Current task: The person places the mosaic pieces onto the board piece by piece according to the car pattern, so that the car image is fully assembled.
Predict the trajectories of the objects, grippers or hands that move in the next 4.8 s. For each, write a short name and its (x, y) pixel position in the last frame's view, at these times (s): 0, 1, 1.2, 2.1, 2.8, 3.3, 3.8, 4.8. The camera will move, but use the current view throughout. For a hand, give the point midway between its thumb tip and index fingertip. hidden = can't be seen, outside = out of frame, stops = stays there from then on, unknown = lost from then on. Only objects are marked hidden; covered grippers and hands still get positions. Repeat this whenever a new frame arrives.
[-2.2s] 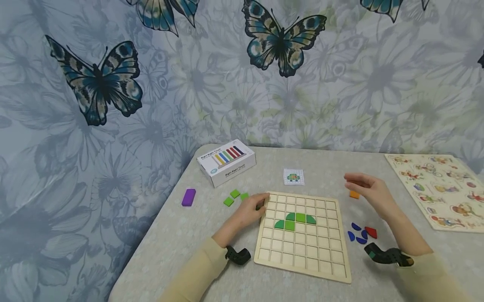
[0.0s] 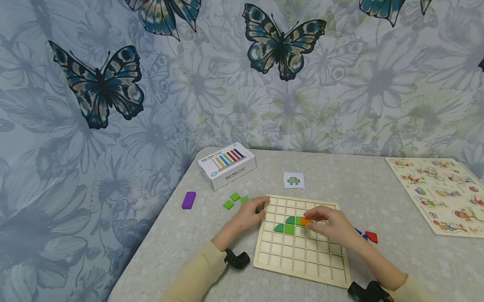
orange square tile: (306, 221) (300, 230) stops
red quarter-circle tile: (372, 237) (372, 237) (372, 237) (372, 237) (365, 222) (364, 225) (364, 222) (362, 220)
right hand: (298, 221) (293, 231) (293, 231) (355, 230) (357, 222) (356, 223) (357, 223) (353, 220)

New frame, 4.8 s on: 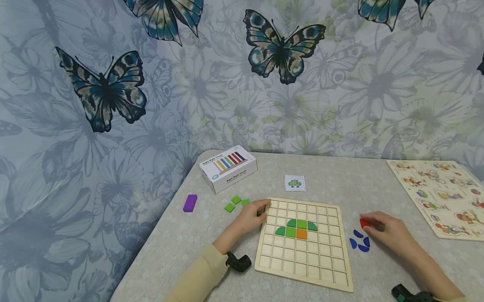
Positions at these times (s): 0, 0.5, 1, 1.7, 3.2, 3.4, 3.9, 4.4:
red quarter-circle tile: (364, 222) (350, 214) (314, 230) (311, 235) stops
left hand: (263, 206) (263, 205) (263, 206) (263, 205) (254, 199) (247, 203) (250, 206) (248, 202)
right hand: (355, 222) (339, 213) (305, 229) (301, 234) (332, 223) stops

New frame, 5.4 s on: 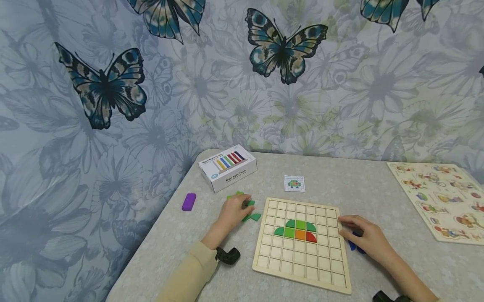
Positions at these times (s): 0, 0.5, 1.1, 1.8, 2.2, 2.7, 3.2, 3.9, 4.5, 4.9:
dark green quarter-circle tile: (250, 203) (251, 202) (285, 211) (323, 237) stops
dark green quarter-circle tile: (247, 218) (247, 218) (247, 218) (247, 218) (247, 218) (247, 218) (246, 216) (244, 214) (273, 231) (243, 216)
left hand: (247, 201) (245, 200) (279, 208) (319, 234) (318, 234) (319, 235) (271, 202) (243, 212) (271, 230) (242, 214)

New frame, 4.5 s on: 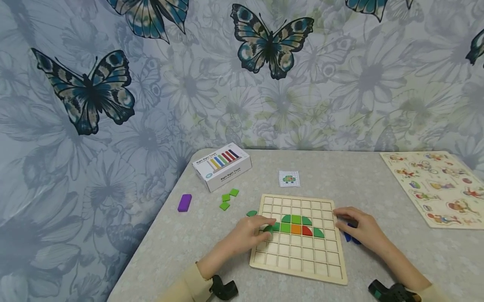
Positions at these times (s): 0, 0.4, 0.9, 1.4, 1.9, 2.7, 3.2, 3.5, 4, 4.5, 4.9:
dark green quarter-circle tile: (268, 228) (238, 214) (237, 214) (236, 215) (239, 213) (273, 234) stops
left hand: (266, 226) (237, 212) (234, 211) (233, 212) (239, 213) (271, 234) (276, 237) (268, 235) (260, 218) (220, 201) (217, 204)

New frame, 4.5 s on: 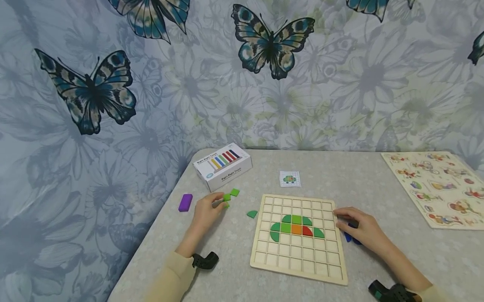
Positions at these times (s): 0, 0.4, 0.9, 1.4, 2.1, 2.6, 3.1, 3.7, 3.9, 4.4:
light green square tile: (226, 205) (225, 204) (255, 204) (288, 240) stops
light green square tile: (227, 197) (227, 197) (227, 197) (227, 197) (227, 197) (227, 197) (227, 197) (226, 197) (227, 198) (249, 196)
left hand: (220, 200) (218, 203) (248, 204) (282, 238) (280, 236) (260, 210) (219, 193) (219, 196) (219, 196) (240, 195)

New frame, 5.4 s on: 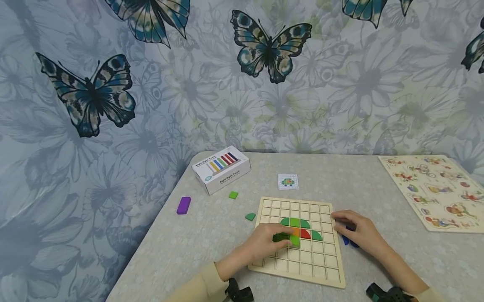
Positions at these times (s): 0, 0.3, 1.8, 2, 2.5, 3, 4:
left hand: (287, 237) (287, 239) (242, 188) (230, 183) (226, 190) (228, 192) (229, 194)

